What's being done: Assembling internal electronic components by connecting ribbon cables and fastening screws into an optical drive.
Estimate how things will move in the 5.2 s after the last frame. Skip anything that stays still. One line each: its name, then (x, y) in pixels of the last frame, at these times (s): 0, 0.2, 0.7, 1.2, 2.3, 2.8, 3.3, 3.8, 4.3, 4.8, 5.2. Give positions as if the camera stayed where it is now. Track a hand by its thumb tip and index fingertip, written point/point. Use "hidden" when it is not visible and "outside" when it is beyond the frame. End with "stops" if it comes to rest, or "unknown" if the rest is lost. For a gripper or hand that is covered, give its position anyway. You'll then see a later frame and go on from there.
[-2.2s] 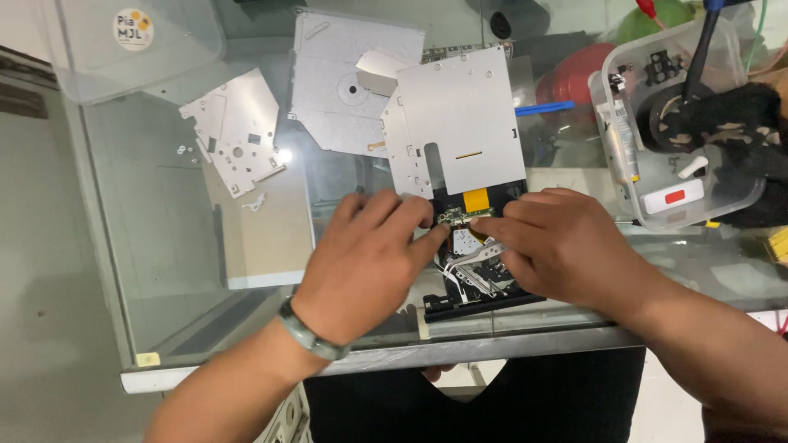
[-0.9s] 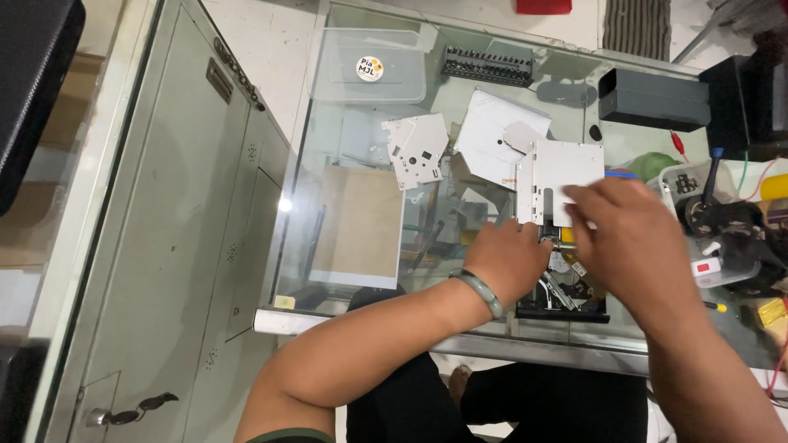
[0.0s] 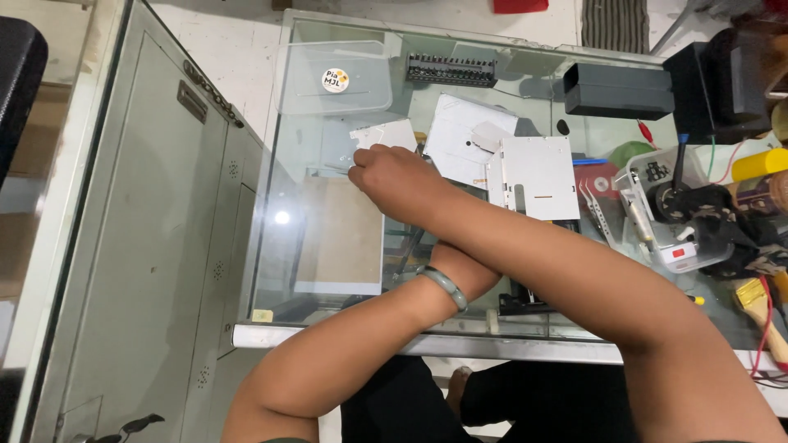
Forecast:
black screwdriver with yellow cap: (692, 298) (692, 298) (692, 298) (692, 298) (692, 298) (692, 298) (669, 286) (663, 209) (666, 215) stops
tiny screw: hidden hidden hidden hidden hidden hidden hidden (539, 211) (561, 233) stops
left hand: (510, 236)/(524, 229) (509, 237)/(524, 229) (503, 249)/(516, 243) (520, 238)/(519, 241) (534, 205)/(533, 208) (521, 191)/(518, 197) (530, 205)/(533, 214) (537, 205)/(535, 219) (559, 227)/(555, 241) stops
right hand: (373, 183)/(368, 181) (376, 184)/(366, 175) (551, 188)/(554, 193) (564, 189)/(563, 198) (531, 216)/(519, 216) (688, 226)/(670, 219) (659, 291)/(666, 279) (643, 303)/(635, 184) (671, 223)/(625, 219) (667, 226)/(621, 220) (665, 226)/(621, 220)

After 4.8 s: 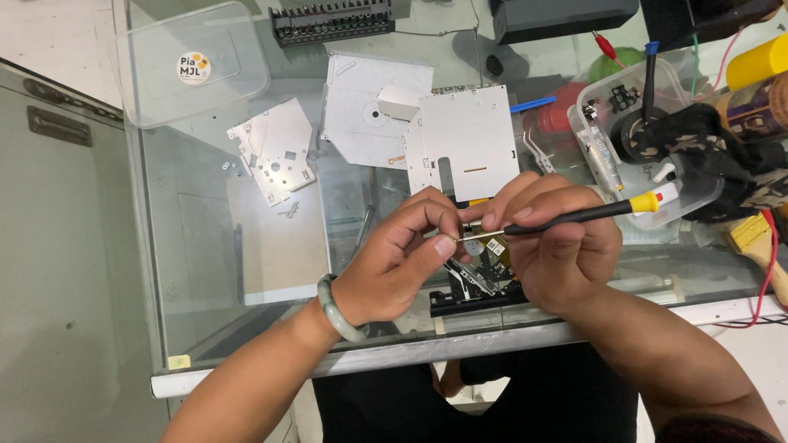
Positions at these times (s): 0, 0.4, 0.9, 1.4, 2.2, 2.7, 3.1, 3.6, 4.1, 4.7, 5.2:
opened optical drive: (469, 193) (469, 193) (469, 193) (469, 193) (469, 193) (477, 196) (483, 190) (488, 189) (504, 179) (505, 185) (498, 186)
black screwdriver with yellow cap: (570, 218) (567, 217) (554, 251) (566, 225) (504, 250) (532, 183) (538, 145) (540, 287) (608, 282) (608, 289) (574, 292)
left hand: (450, 240)/(456, 249) (449, 238)/(456, 248) (448, 222)/(451, 233) (412, 195)/(423, 200) (405, 207)/(434, 192) (441, 245)/(442, 221) (453, 242)/(446, 224) (430, 226)/(433, 224) (426, 230)/(450, 232) (444, 230)/(469, 216) (450, 230)/(451, 225)
right hand: (575, 230)/(522, 220) (571, 230)/(524, 220) (540, 257)/(501, 235) (558, 232)/(518, 210) (465, 257)/(451, 242) (506, 193)/(491, 158) (518, 171)/(500, 152) (534, 296)/(526, 302) (560, 293)/(580, 298) (555, 297)/(574, 302) (539, 298)/(546, 306)

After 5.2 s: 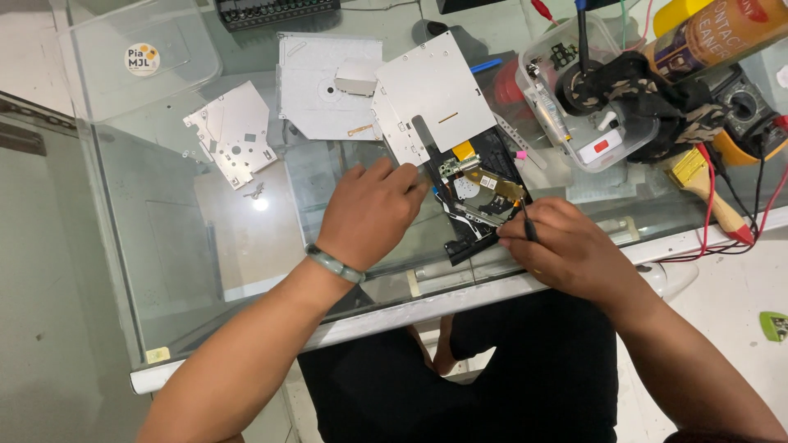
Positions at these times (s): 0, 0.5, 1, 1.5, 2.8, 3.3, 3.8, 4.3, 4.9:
opened optical drive: (454, 145) (454, 146) (453, 144) (455, 133) (436, 139) (438, 128) (438, 137) stops
black screwdriver with yellow cap: (531, 230) (583, 189) (519, 159) (478, 155) (459, 209) (499, 180) (478, 200) (483, 201) (488, 202)
left hand: (415, 194)/(416, 190) (422, 189)/(407, 187) (436, 220)/(427, 219) (430, 220)/(430, 225) (414, 221)/(411, 216) (409, 202)/(407, 201) (402, 200)/(398, 199) (406, 201)/(404, 205) (407, 208)/(410, 210)
right hand: (503, 245)/(510, 251) (552, 216)/(549, 179) (512, 158)/(509, 161) (518, 127)/(480, 136) (477, 186)/(440, 175) (482, 148)/(472, 145) (492, 178)/(463, 163) (494, 179)/(469, 174) (487, 173)/(465, 172)

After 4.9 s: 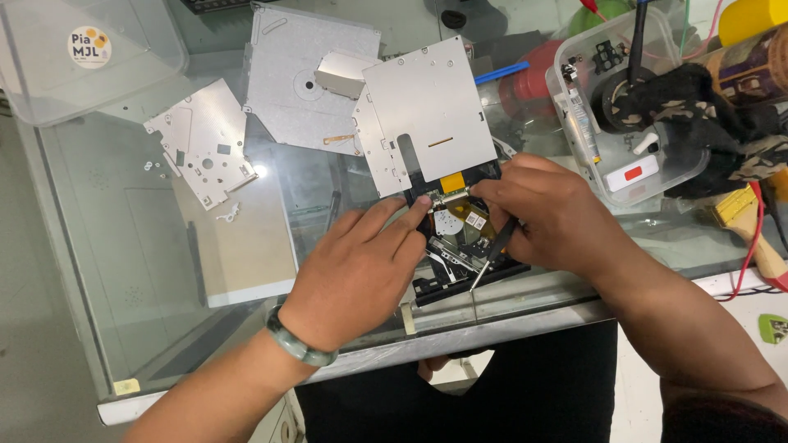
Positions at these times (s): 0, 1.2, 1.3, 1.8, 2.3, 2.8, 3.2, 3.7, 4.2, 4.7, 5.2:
black screwdriver with yellow cap: (501, 241) (468, 276) (467, 276) (456, 281) (463, 275) (463, 284) (456, 293) (451, 300) (452, 301) stops
right hand: (501, 206)/(477, 205) (462, 234)/(433, 220) (478, 238)/(436, 224) (468, 231)/(450, 242) (472, 231)/(455, 241) (467, 230)/(453, 228) (470, 234)/(454, 235) (461, 240)/(448, 240) (463, 242)/(449, 243) (456, 250)/(448, 251) (460, 247)/(448, 249)

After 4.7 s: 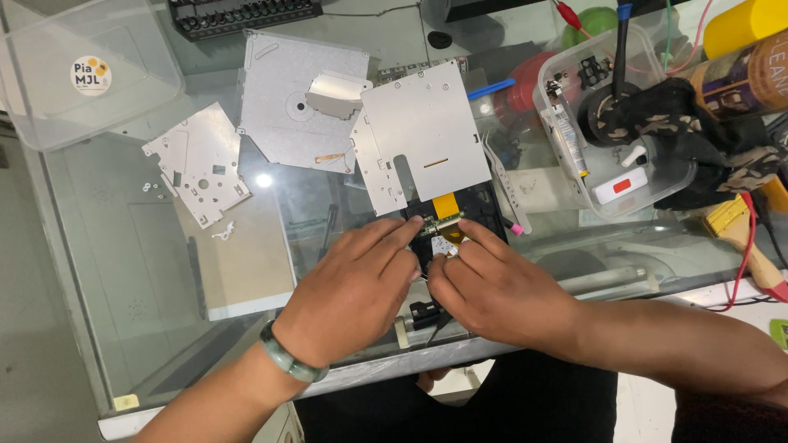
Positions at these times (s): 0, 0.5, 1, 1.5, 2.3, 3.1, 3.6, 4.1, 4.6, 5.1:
black screwdriver with yellow cap: (443, 321) (443, 321) (443, 323) (444, 324) (442, 328) (462, 290) (460, 289) (462, 293) stops
left hand: (405, 272)/(403, 272) (403, 274)/(404, 269) (403, 280)/(416, 265) (401, 275)/(409, 273) (411, 273)/(412, 271) (398, 226)/(398, 228) (414, 224)/(414, 225) (419, 224)/(422, 221) (418, 226)/(428, 225) (412, 254)/(413, 234)
right hand: (446, 264)/(439, 265) (450, 261)/(439, 263) (449, 265)/(441, 263) (448, 267)/(441, 264) (443, 274)/(440, 274) (470, 247)/(437, 234) (468, 236)/(439, 241) (464, 242)/(439, 238) stops

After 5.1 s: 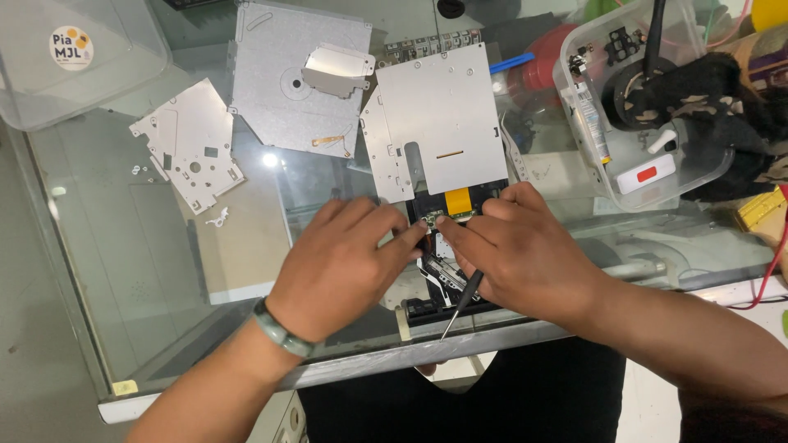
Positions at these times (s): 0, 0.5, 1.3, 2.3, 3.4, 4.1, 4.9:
black screwdriver with yellow cap: (472, 287) (473, 288) (476, 288) (516, 232) (594, 245) (606, 257) hidden
black screwdriver with pink cap: (522, 218) (522, 218) (522, 218) (522, 218) (522, 218) (576, 262) (439, 159)
left hand: (414, 246)/(416, 225) (446, 298)/(422, 289) (443, 291)/(441, 240) (445, 296)/(427, 227) (458, 315)/(426, 228) (456, 309)/(422, 227) (462, 315)/(426, 226)
right hand: (468, 237)/(441, 226) (470, 241)/(443, 224) (484, 235)/(443, 225) (509, 256)/(531, 202) (572, 265)/(575, 254) (594, 283)/(603, 280) (447, 108)/(449, 125)

